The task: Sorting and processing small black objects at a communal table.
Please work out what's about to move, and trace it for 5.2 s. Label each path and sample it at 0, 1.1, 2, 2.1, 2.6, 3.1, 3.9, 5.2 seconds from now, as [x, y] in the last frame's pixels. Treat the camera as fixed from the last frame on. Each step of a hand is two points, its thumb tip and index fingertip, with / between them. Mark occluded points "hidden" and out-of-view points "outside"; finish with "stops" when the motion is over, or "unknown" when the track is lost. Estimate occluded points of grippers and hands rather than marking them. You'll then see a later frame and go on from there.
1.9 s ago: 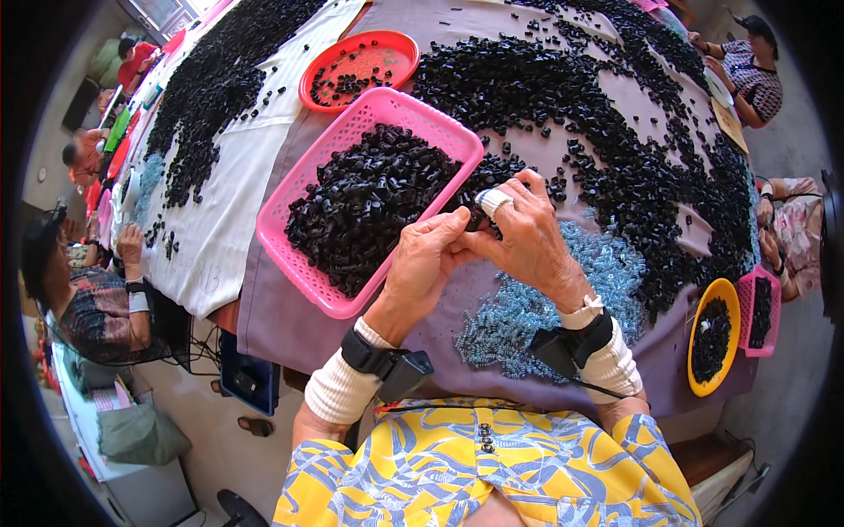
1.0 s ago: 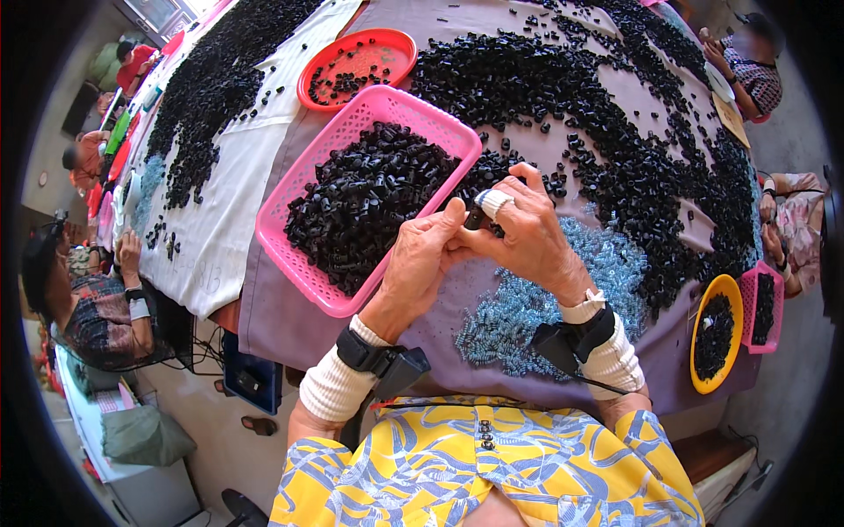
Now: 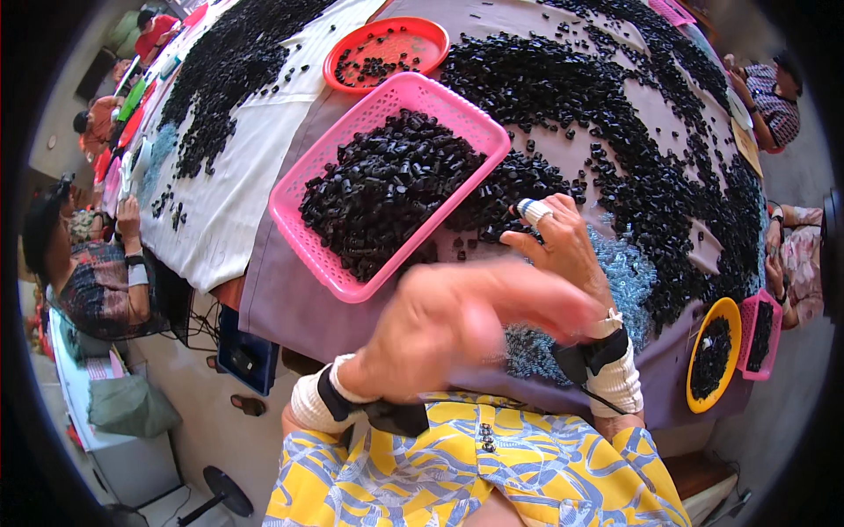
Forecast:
left hand: [449, 300]/[571, 313] outside/[562, 502] outside outside [321, 388]/[399, 405] [464, 242]/[473, 220] [491, 229]/[499, 223] [502, 231]/[512, 220]
right hand: [504, 238]/[523, 218] [512, 271]/[526, 266] [517, 276]/[530, 268] [519, 276]/[531, 268] [553, 249]/[565, 246] [543, 245]/[542, 246] [515, 239]/[531, 227] [515, 213]/[514, 206]

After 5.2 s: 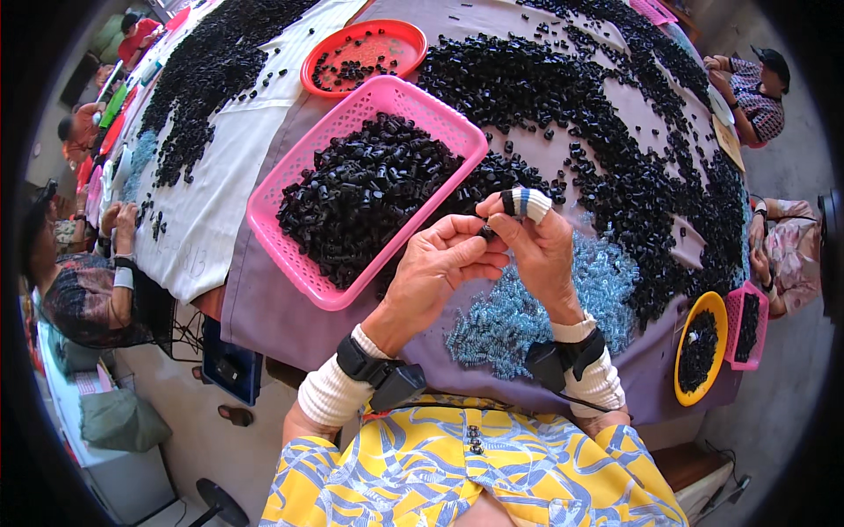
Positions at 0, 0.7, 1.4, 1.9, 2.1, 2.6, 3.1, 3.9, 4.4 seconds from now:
small black plastic cap: [487, 233] [481, 228] [473, 227] [426, 202] [426, 205] [443, 211] [470, 210] stops
left hand: [478, 237]/[487, 225] [474, 231]/[480, 217] [468, 227]/[472, 216] [416, 206]/[428, 193] [417, 209]/[428, 196] [437, 216]/[445, 203] [465, 216]/[466, 201] [474, 218]/[476, 201] [472, 215]/[476, 197]
right hand: [490, 218]/[490, 211] [490, 226]/[499, 217] [487, 231]/[496, 223] [474, 246]/[476, 244] [450, 265]/[450, 263] [486, 220]/[486, 206] [492, 224]/[495, 220] [500, 224]/[510, 218] [491, 211]/[502, 202]

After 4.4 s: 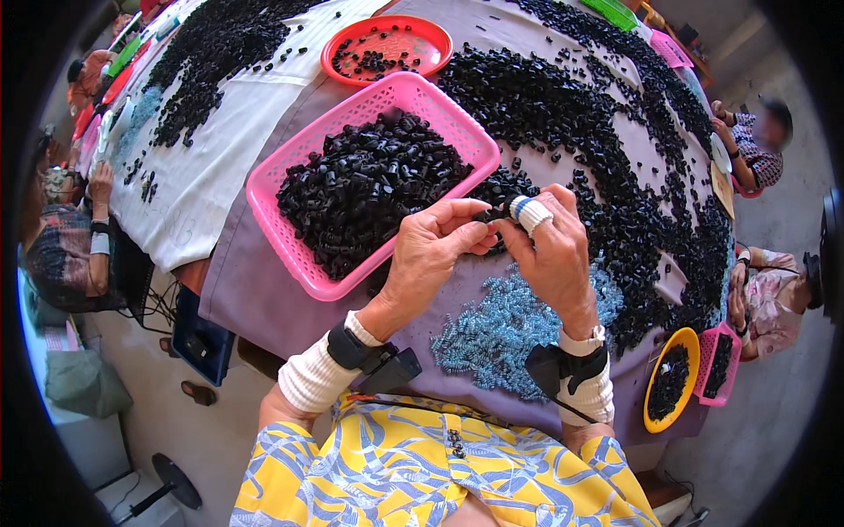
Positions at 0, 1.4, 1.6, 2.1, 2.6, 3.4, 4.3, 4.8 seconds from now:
small black plastic cap: [483, 216] [483, 219] [483, 220] [486, 224] [484, 225] [490, 233] [496, 241] [496, 242]
left hand: [482, 225]/[487, 207] [479, 229]/[484, 209] [479, 231]/[485, 212] [477, 233]/[487, 216] [474, 234]/[483, 216] [480, 223]/[495, 233] [481, 231]/[500, 243] [484, 228]/[501, 241]
right hand: [502, 223]/[513, 217] [501, 228]/[510, 221] [503, 228]/[510, 219] [502, 241]/[507, 236] [500, 240]/[502, 236] [486, 245]/[507, 233] [490, 250]/[508, 243] [492, 248]/[508, 246]

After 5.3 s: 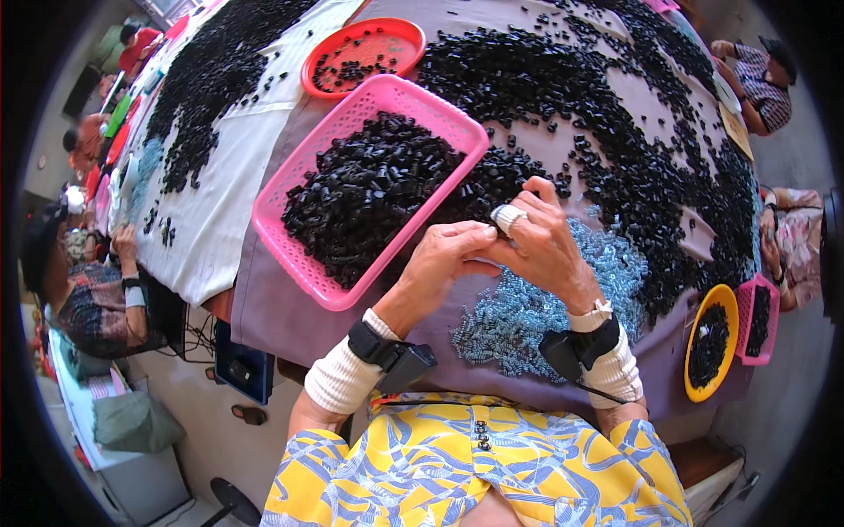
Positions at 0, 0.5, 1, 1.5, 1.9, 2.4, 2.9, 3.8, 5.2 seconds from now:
left hand: [482, 230]/[497, 239] [397, 183]/[421, 187] [361, 177]/[350, 161] [385, 123]/[379, 117] [347, 164]/[340, 154] [354, 188]/[363, 175] [448, 249]/[457, 256] [456, 249]/[458, 245] [417, 228]/[424, 206]
right hand: [487, 237]/[506, 235] [504, 223]/[520, 204] [527, 235]/[541, 225] [523, 244]/[536, 239] unknown

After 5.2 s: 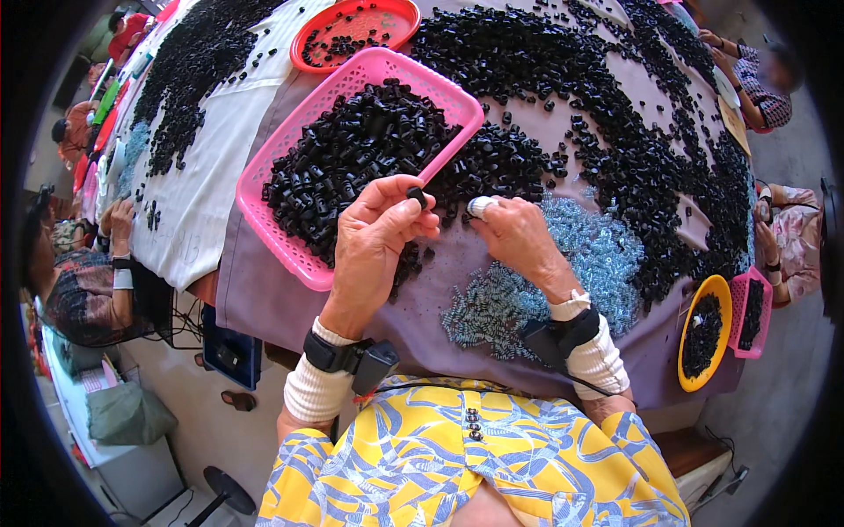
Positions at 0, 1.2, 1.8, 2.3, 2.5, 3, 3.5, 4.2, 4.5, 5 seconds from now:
small black plastic cap: [417, 198] [442, 214] [468, 211] [474, 215] [473, 208] [461, 202] [460, 194] [416, 185] [457, 188] [474, 191]
left hand: [410, 203]/[418, 180] [428, 214]/[433, 200] [450, 209]/[461, 196] [463, 215]/[470, 200] [464, 213]/[471, 194] [457, 210]/[465, 188] [455, 199]/[461, 180] [411, 192]/[416, 175] [451, 194]/[454, 178] [465, 199]/[467, 179]
right hand: [477, 222]/[482, 217] [474, 277]/[471, 274] [497, 217]/[499, 206] [493, 210]/[494, 196] [487, 203]/[493, 191] [467, 191]/[461, 169] [467, 192]/[467, 173] [439, 222]/[445, 214] [472, 213]/[485, 189] [489, 214]/[502, 192]

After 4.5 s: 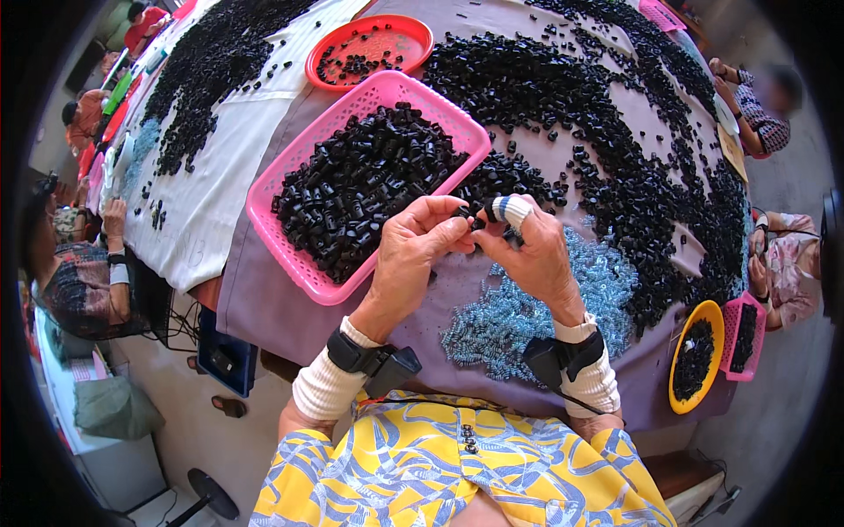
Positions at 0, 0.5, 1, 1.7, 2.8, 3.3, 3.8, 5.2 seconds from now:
small black plastic cap: [463, 213] [479, 217] [471, 218] [456, 217] [447, 220] [450, 225] [456, 223] [465, 227]
small black plastic cap: [477, 224] [492, 226] [482, 223] [470, 212] [458, 216] [459, 222] [464, 221] hidden
left hand: [457, 219]/[461, 204] [470, 224]/[473, 205] [465, 227]/[467, 207] [453, 227]/[457, 204] [445, 233]/[450, 210] [446, 237]/[451, 216] [449, 236]/[457, 215] [449, 219]/[468, 224]
right hand: [476, 238]/[489, 215] [492, 240]/[505, 219] [489, 233]/[495, 226] [476, 223]/[486, 207] [462, 229]/[473, 222] [466, 235]/[472, 231] [474, 232]/[475, 227] [460, 235]/[479, 226]

